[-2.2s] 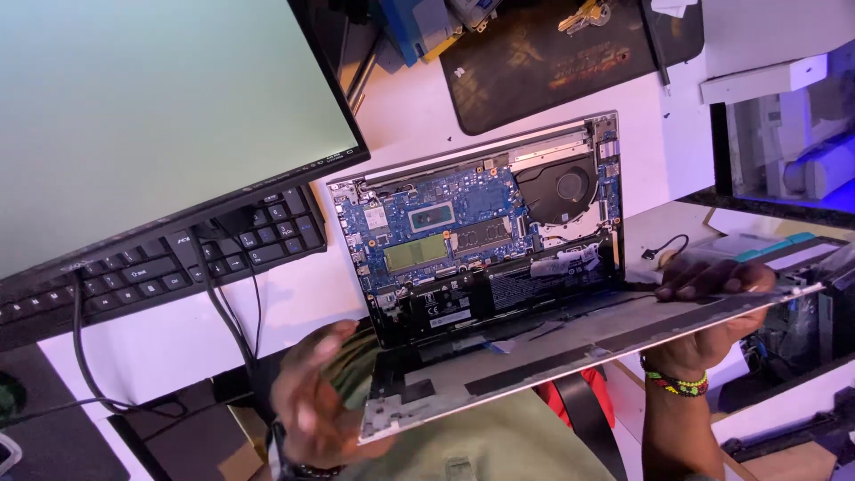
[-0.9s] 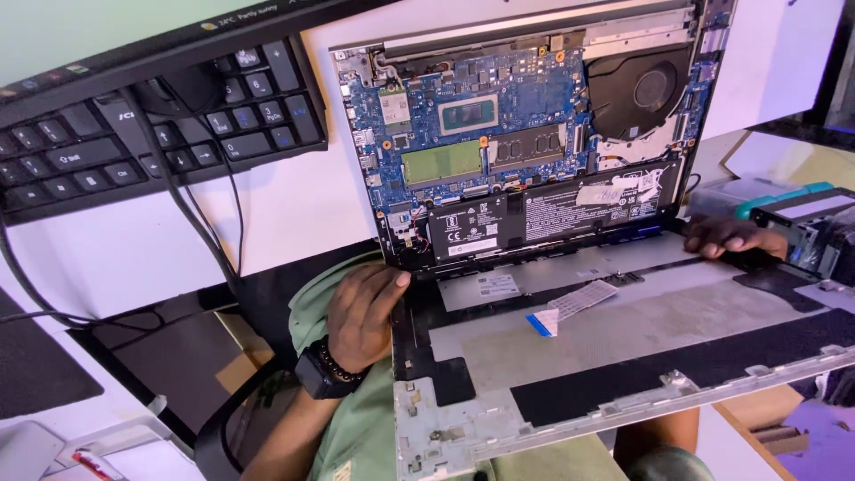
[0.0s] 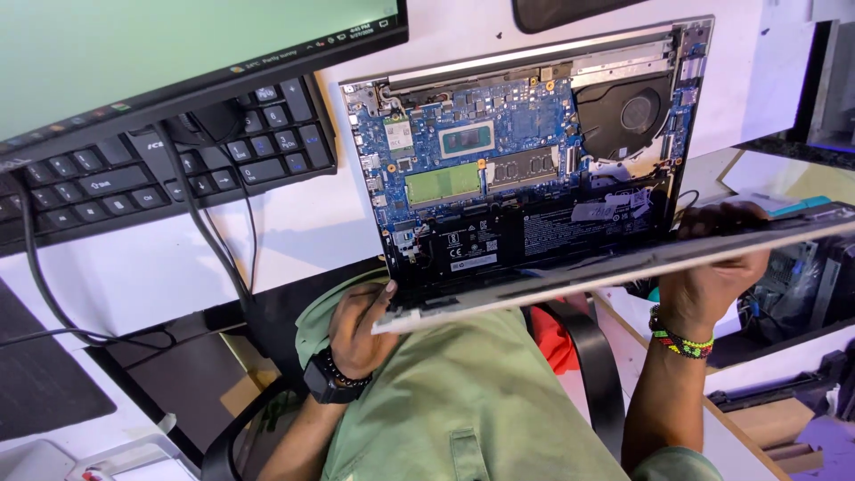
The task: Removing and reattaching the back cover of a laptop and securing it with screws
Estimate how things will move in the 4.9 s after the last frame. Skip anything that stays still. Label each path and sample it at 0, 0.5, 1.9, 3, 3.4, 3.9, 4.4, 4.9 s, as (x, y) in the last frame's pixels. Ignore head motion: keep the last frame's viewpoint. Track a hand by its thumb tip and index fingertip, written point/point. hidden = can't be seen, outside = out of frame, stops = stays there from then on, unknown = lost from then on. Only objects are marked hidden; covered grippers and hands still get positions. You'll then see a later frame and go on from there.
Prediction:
silver laptop: (524, 163) (524, 163) (524, 163) (549, 214) (586, 210) (596, 191) (607, 185) (613, 193)
silver laptop back cover: (601, 274) (578, 200) (532, 170) (538, 158) (535, 157) (527, 144) (539, 146) (553, 161)
left hand: (387, 308)/(388, 284) (404, 294)/(388, 278) (395, 304)/(391, 276) (384, 270)/(388, 245) (381, 246)/(386, 240) (396, 256)/(388, 235) (397, 262)/(394, 256) (546, 166)/(546, 38)
right hand: (712, 230)/(742, 217) (674, 207)/(724, 164) (643, 210)/(687, 176) (614, 240)/(694, 186) (618, 239)/(681, 199) (644, 232)/(665, 189) (638, 239)/(654, 195) (654, 172)/(750, 49)

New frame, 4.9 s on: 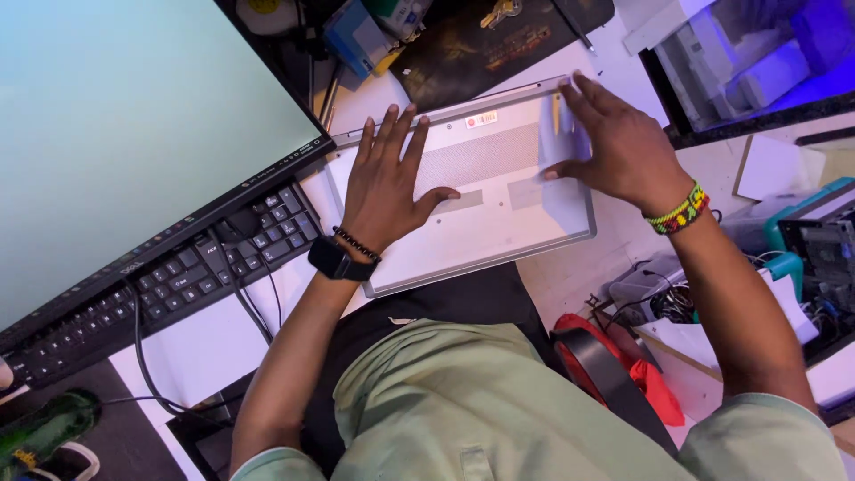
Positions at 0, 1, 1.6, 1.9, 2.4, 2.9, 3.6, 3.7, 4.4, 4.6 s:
silver laptop: (468, 184) (467, 188) (472, 198) (472, 209) (494, 327) (429, 344) (438, 339) stops
silver laptop back cover: (468, 190) (465, 187) (473, 202) (474, 214) (508, 351) (440, 353) (446, 368) (447, 371) (455, 383) (457, 383)
left hand: (458, 192)/(422, 120) (462, 172)/(416, 107) (463, 182)/(432, 127) (463, 196)/(434, 130) (461, 369)/(449, 306) (410, 367)/(398, 330) (386, 368)/(414, 347) (398, 373)/(415, 349) (438, 405)/(422, 349) (440, 405)/(424, 350)
right hand: (550, 177)/(565, 84) (551, 185)/(539, 78) (579, 221)/(572, 211) (573, 246)/(574, 223) (581, 341)/(573, 293) (511, 303)/(494, 287) (554, 329)/(564, 324) (562, 326)/(564, 327) (567, 346)/(573, 350) (573, 346)/(574, 352)

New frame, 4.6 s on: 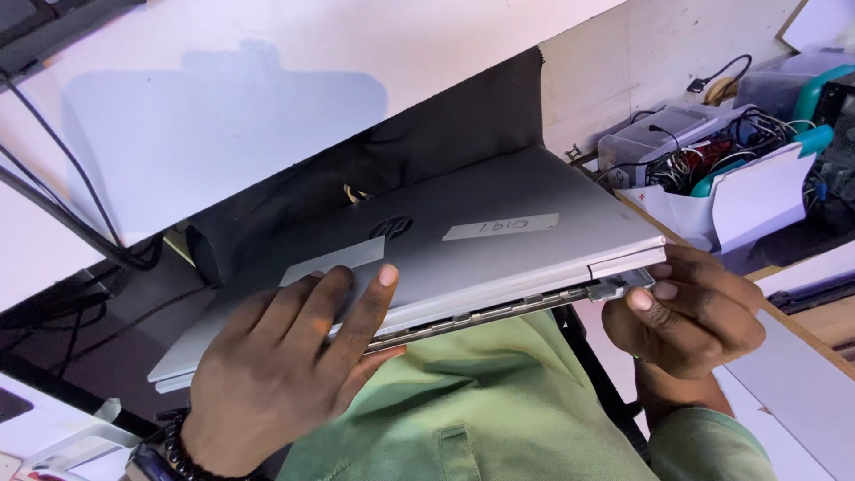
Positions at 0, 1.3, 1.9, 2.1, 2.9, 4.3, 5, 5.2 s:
silver laptop: (421, 254) (455, 250) (448, 262) (437, 269) (517, 368) (331, 413) (336, 418) (325, 418)
left hand: (408, 354)/(387, 272) (355, 364)/(339, 306) (328, 381)/(319, 325) (308, 378)/(300, 322) (342, 412)/(338, 394) outside outside outside
right hand: (652, 291)/(645, 296) (577, 216)/(546, 180) (553, 226)/(545, 189) (560, 233)/(530, 200) (706, 368)/(643, 362) (532, 392)/(477, 358) (447, 465)/(433, 390) (413, 468)/(381, 399)

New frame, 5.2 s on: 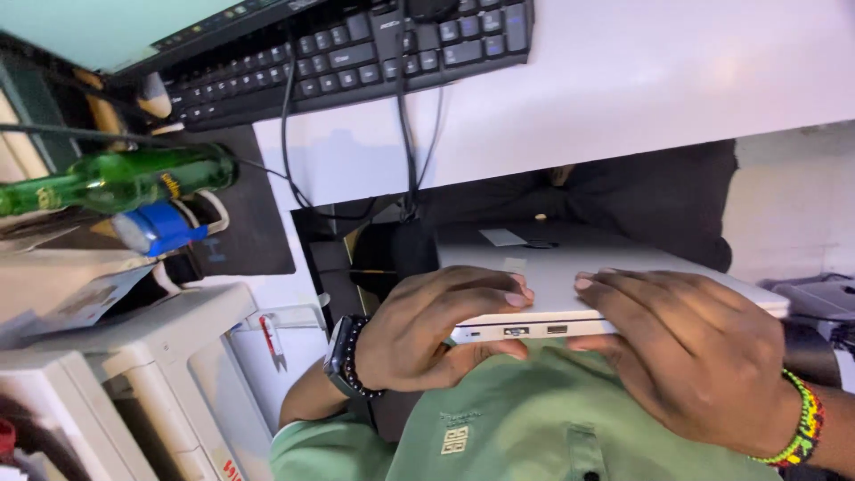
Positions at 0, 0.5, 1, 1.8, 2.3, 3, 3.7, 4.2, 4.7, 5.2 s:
silver laptop: (561, 274) (537, 280) (546, 275) (605, 280) (606, 259) (688, 246) (656, 239) (633, 241) (627, 248) (637, 235)
silver laptop back cover: hidden hidden hidden hidden hidden hidden (663, 271) (640, 280) (636, 264) (632, 250)
left hand: (510, 352)/(517, 297) (466, 333)/(476, 314) (466, 318)/(487, 306) (534, 265)/(555, 256) (584, 264)/(611, 247) (638, 270)/(658, 251) (619, 257)/(662, 239) (656, 265)/(658, 237) (615, 260)/(646, 249) (570, 234)/(606, 196)
right hand: (592, 343)/(588, 289) (550, 343)/(560, 289) (560, 338)/(566, 290) (769, 338)/(748, 305) (730, 331)/(751, 294) (810, 321)/(816, 295) (796, 317)/(811, 285) (729, 325)/(801, 305) (724, 324)/(812, 314) (738, 286)/(827, 270)

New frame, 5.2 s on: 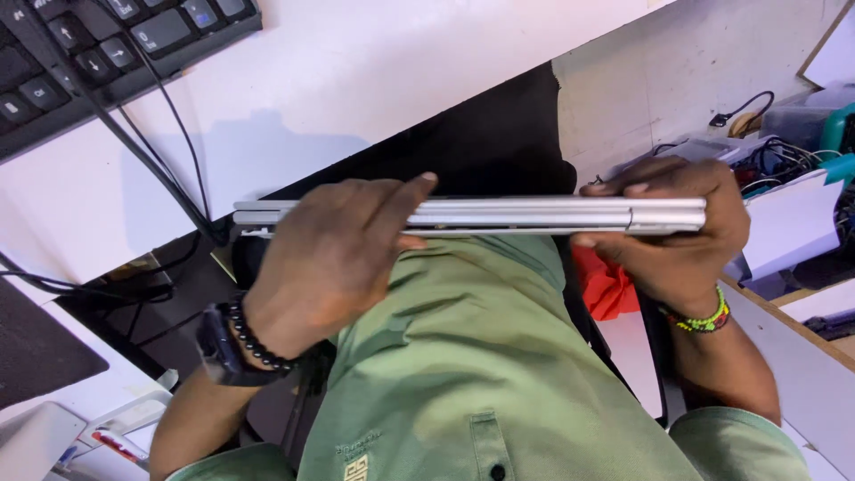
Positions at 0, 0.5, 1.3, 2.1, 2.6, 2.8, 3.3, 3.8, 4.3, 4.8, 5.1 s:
silver laptop: (470, 214) (472, 204) (435, 227) (443, 214) (429, 218) (427, 216) (425, 209) (427, 206) (436, 197) (431, 203) (433, 217)
silver laptop back cover: (470, 232) (474, 222) (439, 241) (448, 238) (469, 225) (467, 222) (471, 218) (433, 227) (439, 219) (435, 226) (439, 246)
left hand: (403, 233)/(424, 180) (363, 238)/(367, 212) (339, 247)/(345, 235) (367, 275)/(347, 215) (363, 246)/(344, 221) (344, 247)/(340, 218) (337, 240)/(341, 214) (338, 242)/(342, 214) (360, 239)/(342, 203) (360, 245)/(340, 208) (294, 283)/(346, 212)
right hand: (576, 236)/(643, 201) (602, 192)/(671, 140) (469, 234)/(483, 196) (537, 239)/(542, 239) (421, 234)/(422, 233) (414, 240)/(410, 242) (429, 228)/(424, 236) (408, 249)/(398, 254) (502, 223)/(499, 220) (491, 251)/(481, 238) (462, 300)/(492, 280)

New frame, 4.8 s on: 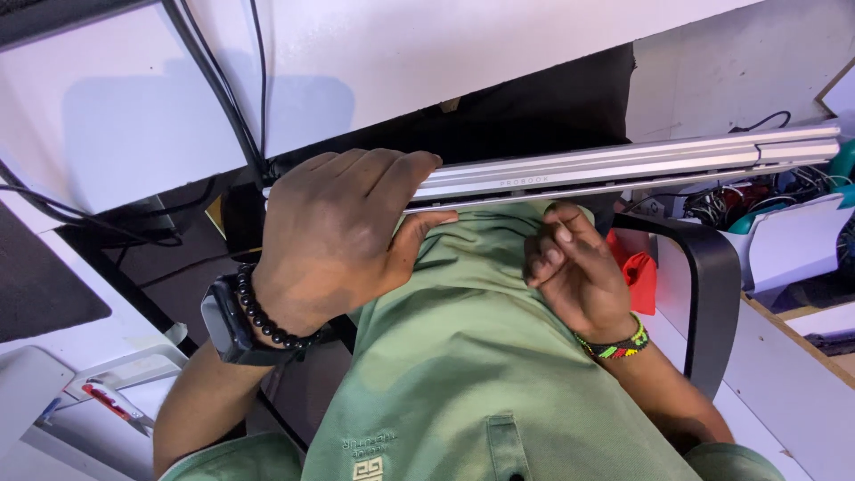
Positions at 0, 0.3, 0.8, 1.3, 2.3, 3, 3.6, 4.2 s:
silver laptop: (550, 167) (543, 185) (516, 201) (548, 227) (485, 188) (538, 209) (543, 207) (546, 283)
silver laptop back cover: (550, 195) (544, 219) (514, 237) (545, 253) hidden hidden hidden hidden
left hand: (456, 207)/(431, 162) (353, 244)/(439, 166) (384, 243)/(427, 204) (339, 299)/(333, 246) (464, 209)/(465, 161) (436, 244)/(470, 197) (469, 244)/(497, 177) (501, 342)/(538, 318)
right hand: (556, 234)/(544, 218) (548, 283)/(601, 264) (522, 230)/(547, 196) (583, 225)/(600, 207) (549, 162)/(550, 155) (527, 237)/(559, 215) (540, 225)/(557, 214) (612, 348)/(626, 350)

